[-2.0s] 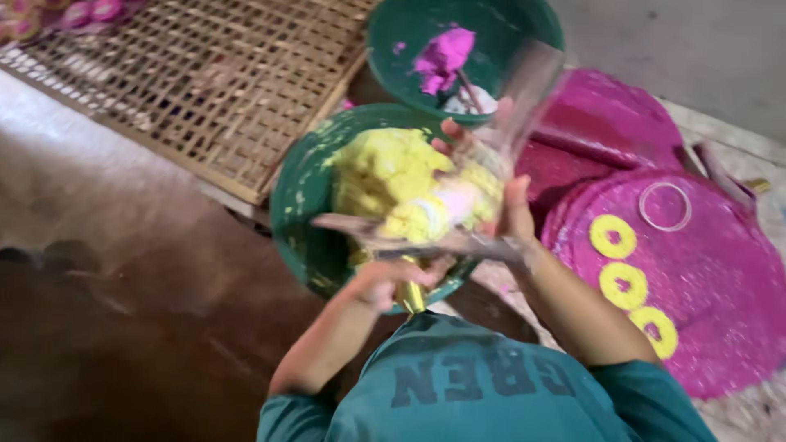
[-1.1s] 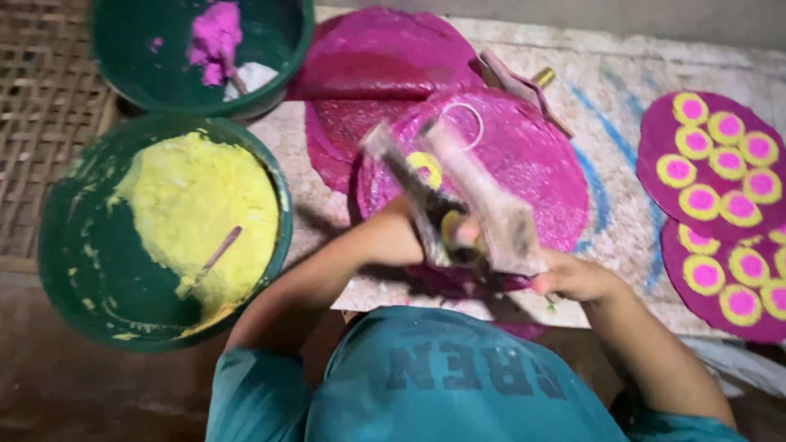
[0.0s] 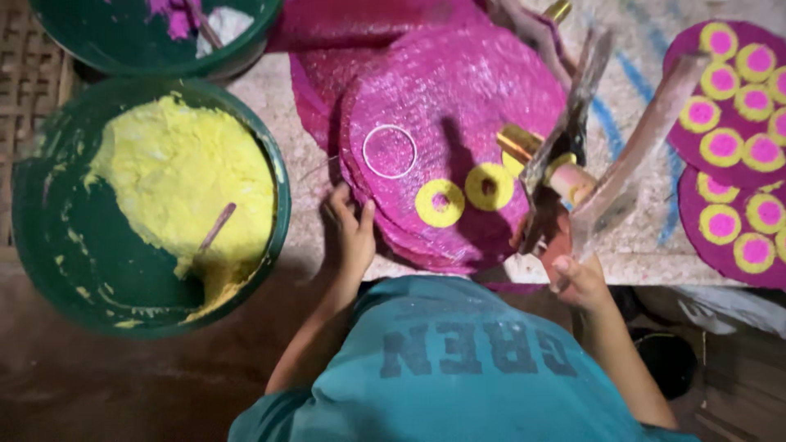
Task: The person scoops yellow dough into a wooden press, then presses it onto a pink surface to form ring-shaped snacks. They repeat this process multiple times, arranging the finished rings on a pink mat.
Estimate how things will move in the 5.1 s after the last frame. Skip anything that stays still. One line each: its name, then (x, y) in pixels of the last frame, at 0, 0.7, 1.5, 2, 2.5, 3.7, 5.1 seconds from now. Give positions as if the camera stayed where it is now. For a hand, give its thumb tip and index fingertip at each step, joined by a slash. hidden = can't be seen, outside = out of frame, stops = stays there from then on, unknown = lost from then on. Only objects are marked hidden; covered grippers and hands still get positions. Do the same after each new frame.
wooden dough press with brass nozzle: (570, 182) (561, 185) (458, 162) (421, 152) (410, 135) (595, 135) (406, 141)
thin white guide ring: (389, 151) (402, 167) (393, 174) stops
left hand: (370, 204)/(346, 188) (410, 198)/(387, 133) (349, 102)/(363, 76) (302, 103)/(324, 87) (299, 62)/(320, 65) (389, 125)/(362, 67) (278, 81)/(314, 86)
right hand: (560, 264)/(541, 213) (548, 263)/(527, 215) (530, 163)/(513, 195) (462, 151)/(473, 198) (450, 150)/(453, 164) (670, 180)/(565, 191) (448, 140)/(468, 182)

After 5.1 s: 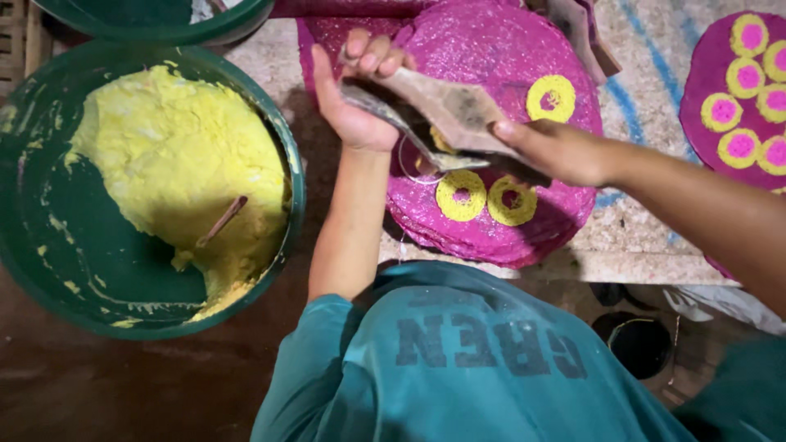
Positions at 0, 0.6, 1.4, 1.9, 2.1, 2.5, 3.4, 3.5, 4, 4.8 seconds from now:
wooden dough press with brass nozzle: (452, 125) (455, 114) (559, 81) (666, 167) (679, 178) (593, 165) (51, 440) outside outside outside
thin white guide ring: (425, 156) (425, 156) (425, 156) (461, 140) (483, 127) (533, 163) (400, 205) stops
wooden-handled yellow dough spatula: (216, 226) (216, 226) (216, 226) (216, 226) (216, 226) (216, 226) (158, 245) (153, 247) (125, 257) (163, 280)
left hand: (309, 47)/(352, 56) (343, 37)/(366, 57) (435, 109)/(424, 65) (459, 177)/(463, 90) (477, 166)/(501, 77) (529, 212)/(596, 138) outside/(199, 410) outside/(126, 401) outside outside
right hand: (498, 126)/(507, 171) (495, 127)/(506, 127) (612, 106)/(592, 142) (703, 217)/(627, 202) (708, 232)/(636, 208) (607, 277)/(601, 256) (214, 361)/(192, 322) (82, 239)/(31, 258) (149, 253)/(145, 239) (183, 269)/(152, 279)

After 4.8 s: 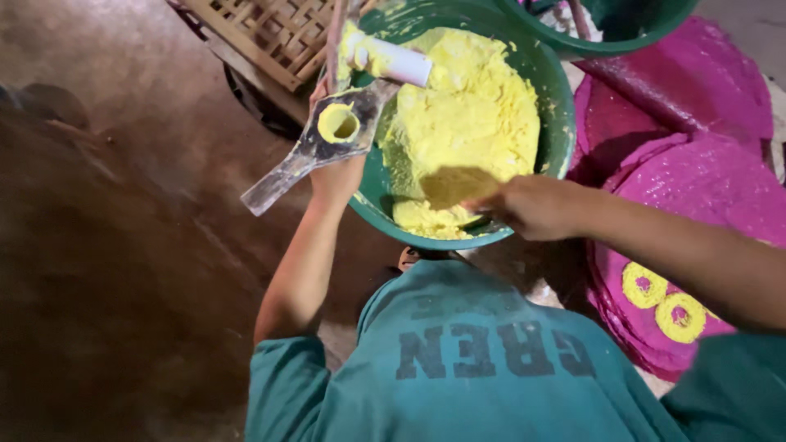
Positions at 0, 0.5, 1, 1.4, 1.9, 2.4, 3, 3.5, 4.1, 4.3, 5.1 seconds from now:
wooden dough press with brass nozzle: (341, 113) (466, 162) (414, 118) (415, 99) (448, 127) (410, 139) (403, 121) (369, 96) (781, 401) outside outside
wooden-handled yellow dough spatula: (473, 214) (551, 172) (530, 155) (485, 159) (515, 158) (494, 165) (491, 140) (463, 209) (463, 219) stops
left hand: (374, 114)/(345, 78) (476, 176)/(484, 120) (438, 140)/(433, 94) (440, 104)/(428, 54) (444, 134)/(412, 72) (410, 165)/(422, 124) (432, 139)/(420, 97) (400, 136)/(392, 110) (706, 380)/(726, 351) outside/(756, 427) outside
right hand: (510, 220)/(468, 207) (615, 186)/(587, 161) (612, 200)/(590, 161) (524, 200)/(515, 168) (552, 173)/(539, 159) (580, 201)/(550, 158) (546, 185)/(530, 147) (505, 219)/(488, 178) outside outside outside/(778, 423)

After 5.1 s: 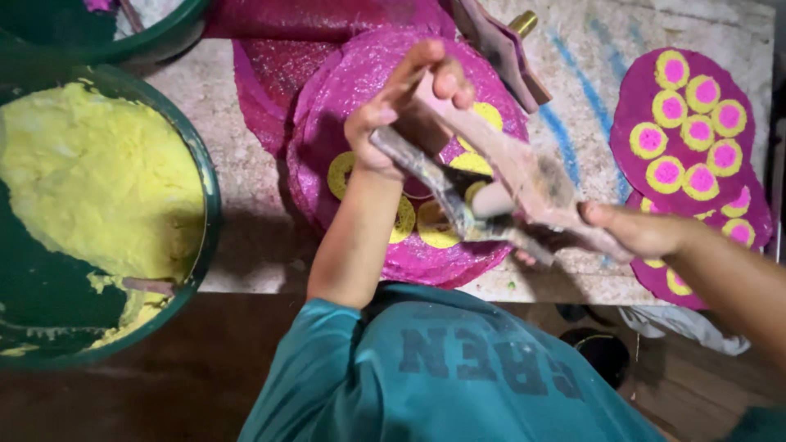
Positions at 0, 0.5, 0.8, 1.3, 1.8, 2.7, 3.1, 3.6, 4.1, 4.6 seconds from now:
wooden dough press with brass nozzle: (491, 196) (464, 146) (442, 146) (446, 123) (488, 153) (599, 166) (459, 163) (413, 107) (416, 85) (478, 100)
thin white guide ring: (418, 179) (418, 179) (418, 179) (418, 179) (418, 179) (393, 119) stops
left hand: (384, 115)/(434, 65) (352, 56)/(375, 33) (328, 52)/(350, 43) (351, 13)/(368, 28) (403, 50)/(453, 56) (399, 153)/(391, 71) (330, 56)/(417, 15) (287, 12)/(313, 23) outside (362, 26)/(396, 25)
right hand: (587, 204)/(541, 219) (536, 146)/(507, 181) (502, 154)/(477, 190) (497, 148)/(486, 172) (555, 173)/(531, 205) (659, 224)/(567, 198) (532, 175)/(492, 188) (459, 114)/(476, 157) (455, 104)/(472, 132) (530, 113)/(522, 145)

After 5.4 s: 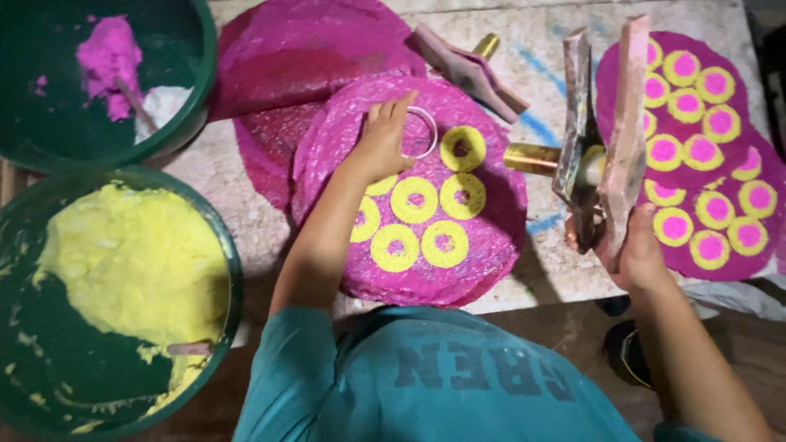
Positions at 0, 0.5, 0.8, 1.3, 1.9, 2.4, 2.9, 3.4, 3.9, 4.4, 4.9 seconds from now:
wooden dough press with brass nozzle: (592, 165) (489, 150) (430, 120) (426, 117) (422, 129) (556, 115) (625, 183) (635, 199) outside outside outside
thin white guide ring: (413, 133) (409, 145) (409, 145) (409, 145) (409, 145) (413, 143) (380, 103) (370, 121) (341, 100) stops
left hand: (413, 164)/(411, 89) (372, 65)/(435, 44) (304, 53)/(339, 72) (312, 64)/(341, 82) (313, 72)/(342, 92) (427, 171)/(402, 105) (399, 138)/(360, 66) (403, 139)/(348, 75) outside outside outside
right hand: (658, 208)/(577, 208) (548, 164)/(520, 202) (475, 111)/(481, 150) (460, 116)/(479, 132) (457, 128)/(478, 156) (602, 148)/(562, 175) (649, 231)/(597, 230) (654, 256)/(610, 248) outside/(562, 399) outside outside

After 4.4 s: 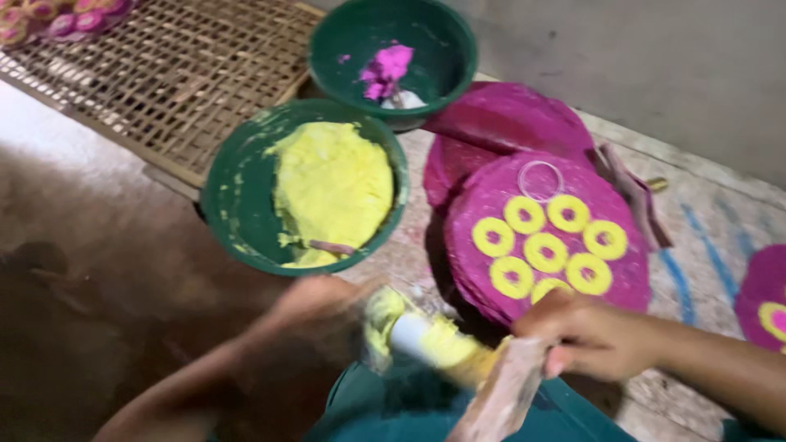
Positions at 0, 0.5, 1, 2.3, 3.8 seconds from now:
wooden dough press with brass nozzle: (424, 341) (202, 154) (183, 145) (294, 145) (235, 137)
wooden-handled yellow dough spatula: (322, 246) (322, 246) hidden (333, 147) (297, 136)
left hand: (421, 341)/(428, 319) (232, 176)/(240, 174) (207, 146)/(195, 144) (311, 166)/(297, 130) (260, 155)/(238, 119)
right hand: (544, 373)/(547, 355) (280, 168)/(275, 140) (287, 169)/(295, 171) (352, 144)/(348, 142) (356, 147)/(334, 128)

